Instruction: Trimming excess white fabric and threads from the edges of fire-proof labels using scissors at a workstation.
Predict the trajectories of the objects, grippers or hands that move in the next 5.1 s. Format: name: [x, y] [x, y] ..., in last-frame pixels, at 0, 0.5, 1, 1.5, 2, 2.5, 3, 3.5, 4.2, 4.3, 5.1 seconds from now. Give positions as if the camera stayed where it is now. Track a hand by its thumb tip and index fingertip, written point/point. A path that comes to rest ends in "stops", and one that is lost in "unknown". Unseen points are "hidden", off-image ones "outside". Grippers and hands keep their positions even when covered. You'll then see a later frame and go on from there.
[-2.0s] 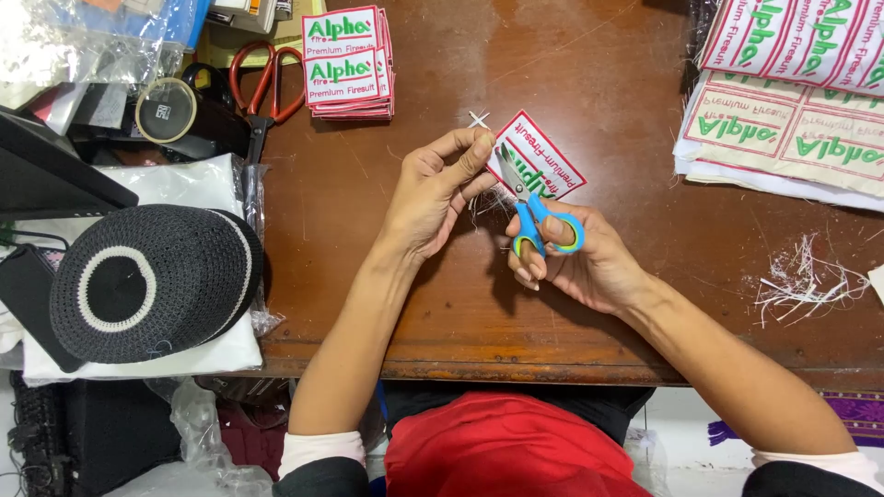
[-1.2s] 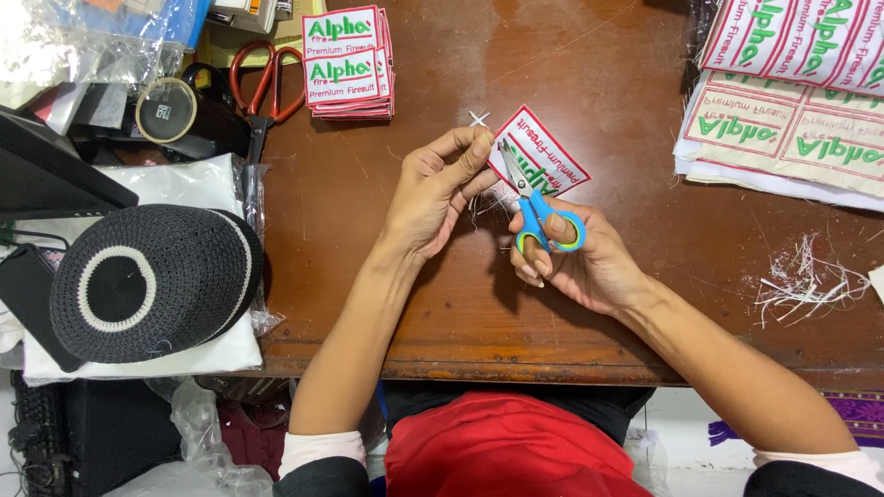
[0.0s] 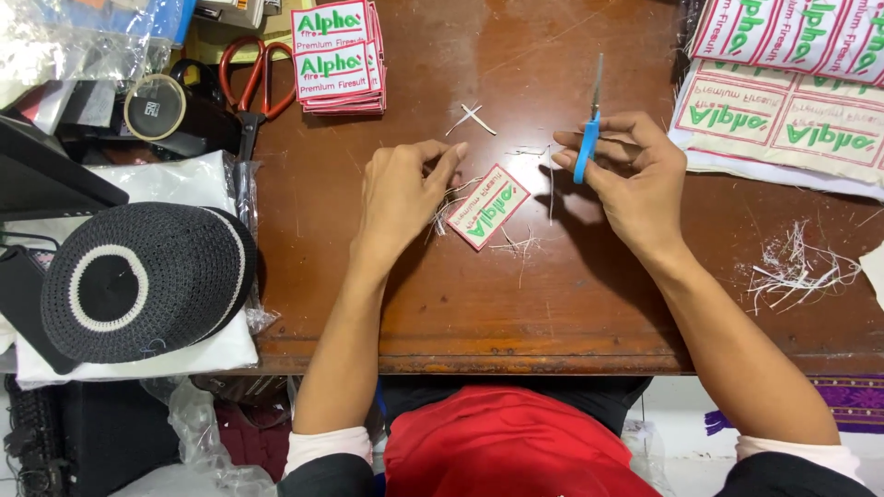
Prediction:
small blue-handled scissors: [591, 128] [583, 134] [586, 133] [587, 132] [589, 133] [596, 136] [611, 125] [616, 124] [604, 133] [596, 138] [591, 140]
Alpha fabric label with red border: [489, 207] [497, 197] [489, 214] [492, 184] [532, 171] [537, 165] [549, 150] [551, 148] [542, 158] [537, 162] [535, 165]
left hand: [461, 153]/[463, 164] [515, 211]/[494, 151] [507, 242]/[498, 178] [505, 169]/[505, 160] [527, 210]/[529, 204] [527, 186]/[505, 128] [510, 209]/[508, 159] [486, 196]/[503, 184] [514, 185]/[509, 153] [514, 161]/[506, 153] [481, 134]/[480, 152]
right hand: [550, 152]/[581, 121] [542, 159]/[569, 128] [553, 158]/[578, 127] [555, 156]/[580, 128] [562, 162]/[559, 153] [558, 176]/[579, 146] [569, 157]/[599, 127] [571, 159]/[603, 130] [555, 170]/[590, 139] [555, 172]/[585, 140] [548, 181]/[580, 144]

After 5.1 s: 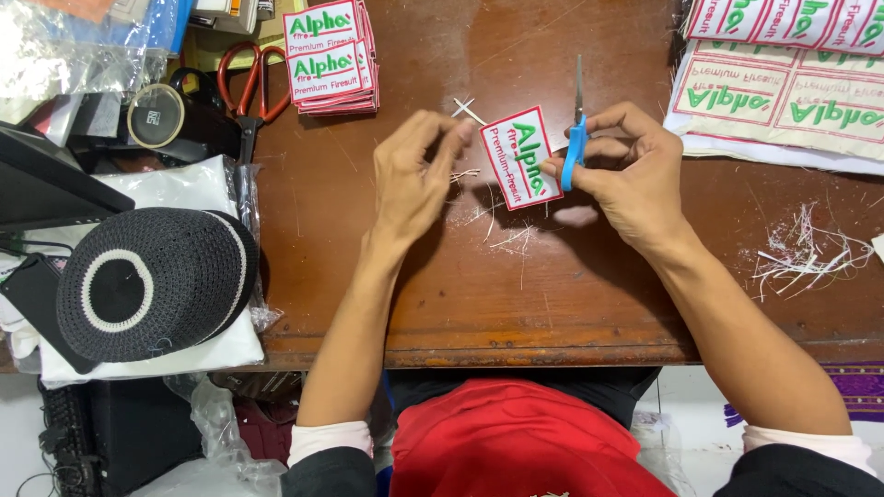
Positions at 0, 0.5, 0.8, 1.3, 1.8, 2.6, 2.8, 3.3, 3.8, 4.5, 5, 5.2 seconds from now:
small blue-handled scissors: [577, 130] [587, 127] [580, 131] [589, 125] [584, 128] [596, 118] [591, 120] [593, 121] [592, 121] [581, 129] stops
Alpha fabric label with red border: [522, 157] [528, 153] [522, 158] [528, 150] [524, 153] [535, 145] [530, 147] [531, 148] [530, 150] [523, 158] stops
left hand: [467, 128]/[468, 147] [474, 137]/[474, 146] [502, 155]/[496, 165] [502, 160]/[501, 165] [503, 162]/[502, 173] [505, 168]/[507, 175] [508, 174]/[508, 190] [483, 146]/[486, 155] [468, 130]/[481, 149] [483, 134]/[478, 143] [480, 131]/[480, 146] [454, 121]/[462, 146]
right hand: [536, 172]/[567, 134] [542, 164]/[575, 126] [534, 169]/[568, 133] [538, 165]/[574, 128] [540, 165]/[572, 129] [550, 153]/[588, 119] [543, 157]/[581, 123] [541, 159]/[578, 125] [551, 157]/[584, 124] [540, 164]/[571, 129] stops

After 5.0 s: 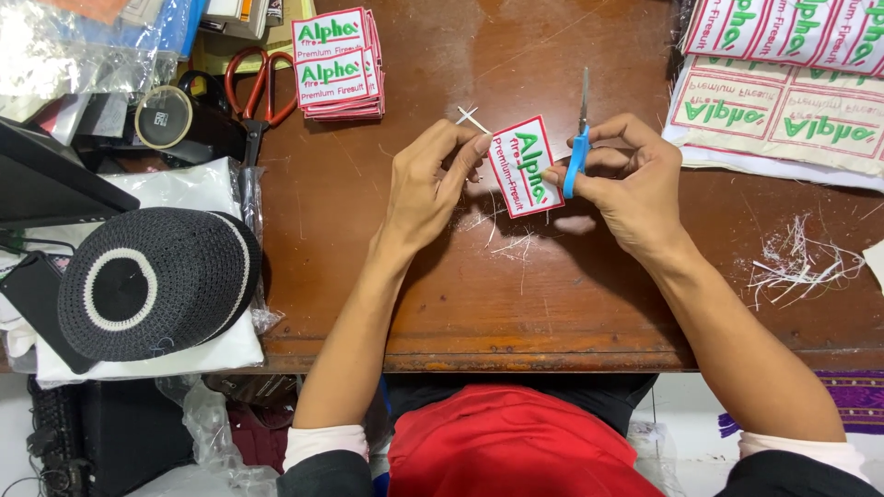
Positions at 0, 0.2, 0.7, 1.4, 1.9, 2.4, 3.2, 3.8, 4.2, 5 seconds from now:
small blue-handled scissors: [580, 138] [586, 135] [550, 168] [532, 191] [531, 195] [524, 197] stops
Alpha fabric label with red border: [525, 166] [528, 163] [531, 229] [473, 137] [472, 159] [464, 158] stops
left hand: [486, 137]/[485, 152] [460, 127]/[467, 152] [511, 208]/[512, 187] [480, 152]/[447, 99] [494, 167]/[478, 144] [488, 161]/[475, 140] [484, 161]/[472, 138] [488, 164]/[474, 141] [488, 164]/[472, 139] [478, 149]/[467, 135]
right hand: [540, 174]/[570, 141] [542, 167]/[574, 137] [533, 208]/[532, 183] [523, 232]/[528, 196] [525, 236]/[526, 201] [515, 244]/[517, 205] stops

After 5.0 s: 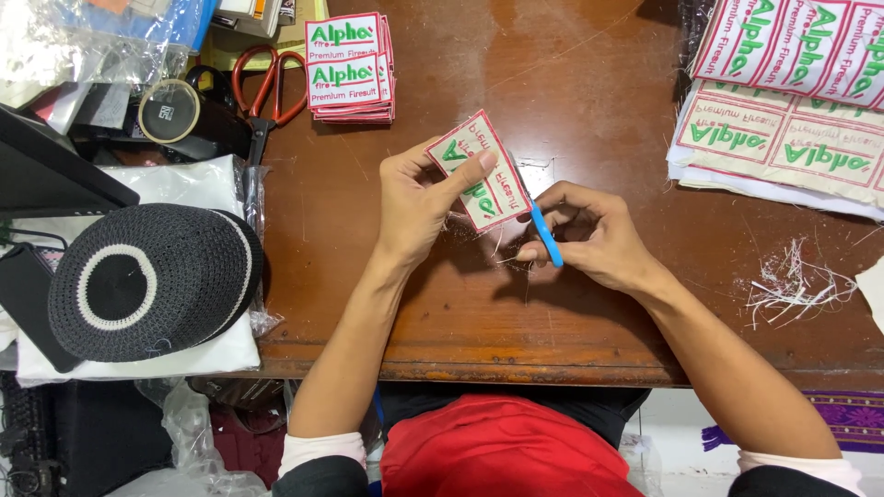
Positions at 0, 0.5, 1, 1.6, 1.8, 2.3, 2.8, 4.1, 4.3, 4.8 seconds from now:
small blue-handled scissors: [533, 206] [534, 204] [535, 204] [533, 205] [531, 202] [537, 199] [539, 200] [598, 148] [600, 145] [587, 157]
Alpha fabric label with red border: [479, 171] [488, 178] [490, 179] [486, 181] [486, 182] [495, 188] [500, 194] [496, 194] [498, 196] [497, 188]
left hand: [494, 161]/[483, 146] [503, 166]/[494, 155] [506, 167]/[497, 159] [491, 160]/[485, 153] [492, 161]/[484, 159] [502, 166]/[494, 164] [510, 171]/[501, 167] [506, 168]/[502, 160] [509, 181]/[503, 154] [516, 177]/[509, 145]
right hand: [520, 253]/[525, 217] [522, 247]/[528, 215] [521, 248]/[528, 215] [520, 252]/[525, 217] [521, 250]/[526, 216] [521, 243]/[528, 215] [523, 244]/[527, 214] [561, 175]/[579, 155] [566, 183]/[586, 158] [554, 199]/[572, 161]

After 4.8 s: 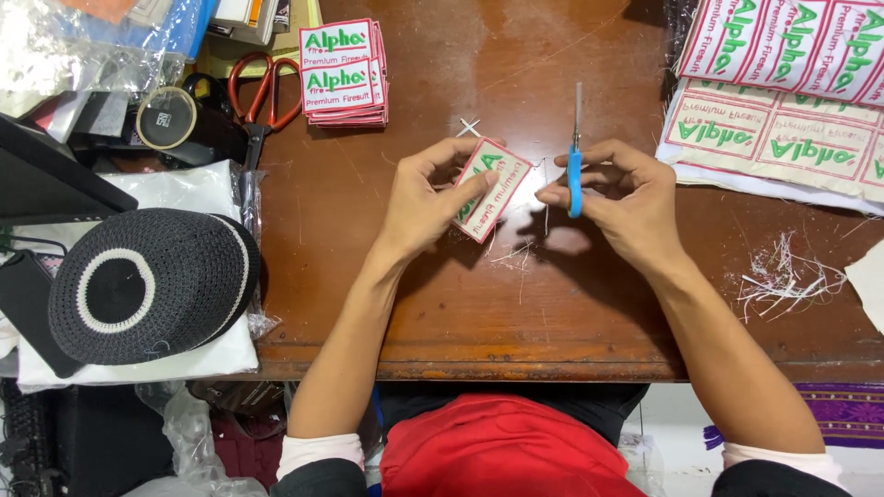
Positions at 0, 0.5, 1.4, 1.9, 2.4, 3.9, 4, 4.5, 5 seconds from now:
small blue-handled scissors: [575, 156] [582, 154] [586, 155] [623, 132] [630, 127] [539, 211] [529, 217] [529, 212] [532, 202]
Alpha fabric label with red border: [488, 188] [516, 193] [535, 213] [550, 185] [551, 181] [490, 187] stops
left hand: [506, 176]/[499, 145] [525, 182]/[532, 163] [525, 186]/[525, 179] [511, 180]/[510, 180] [463, 190]/[481, 202] [493, 169]/[487, 142] [493, 170]/[486, 142] [492, 170]/[485, 146] [499, 169]/[493, 149]
right hand: [544, 197]/[560, 160] [552, 185]/[576, 154] [556, 181]/[578, 154] [582, 153]/[613, 132] [577, 151]/[611, 131] [521, 256]/[524, 224] [520, 265]/[521, 240] [522, 254]/[525, 240] [531, 236]/[526, 229]

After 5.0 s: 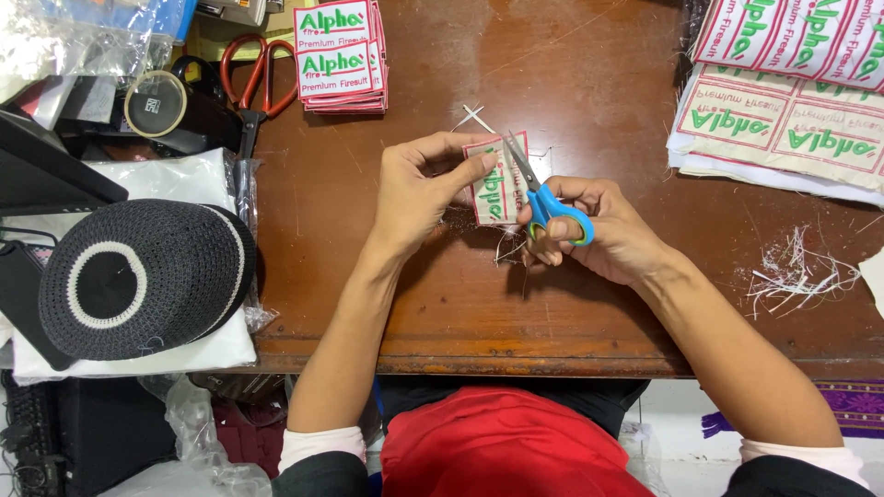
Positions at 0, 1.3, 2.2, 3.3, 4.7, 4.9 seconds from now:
small blue-handled scissors: [540, 195] [534, 194] [593, 141] [603, 144] [543, 194] [567, 186]
Alpha fabric label with red border: [497, 178] [497, 164] [517, 194] [531, 179] [512, 150] [509, 147]
left hand: [506, 160]/[499, 138] [498, 149]/[491, 127] [534, 180]/[527, 154] [530, 168]/[530, 162] [499, 144]/[501, 143] [494, 141]/[497, 140]
right hand: [538, 230]/[532, 223] [529, 227]/[518, 214] [553, 177]/[578, 150] [560, 174]/[596, 150] [536, 242]/[542, 216] [534, 236]/[550, 197]

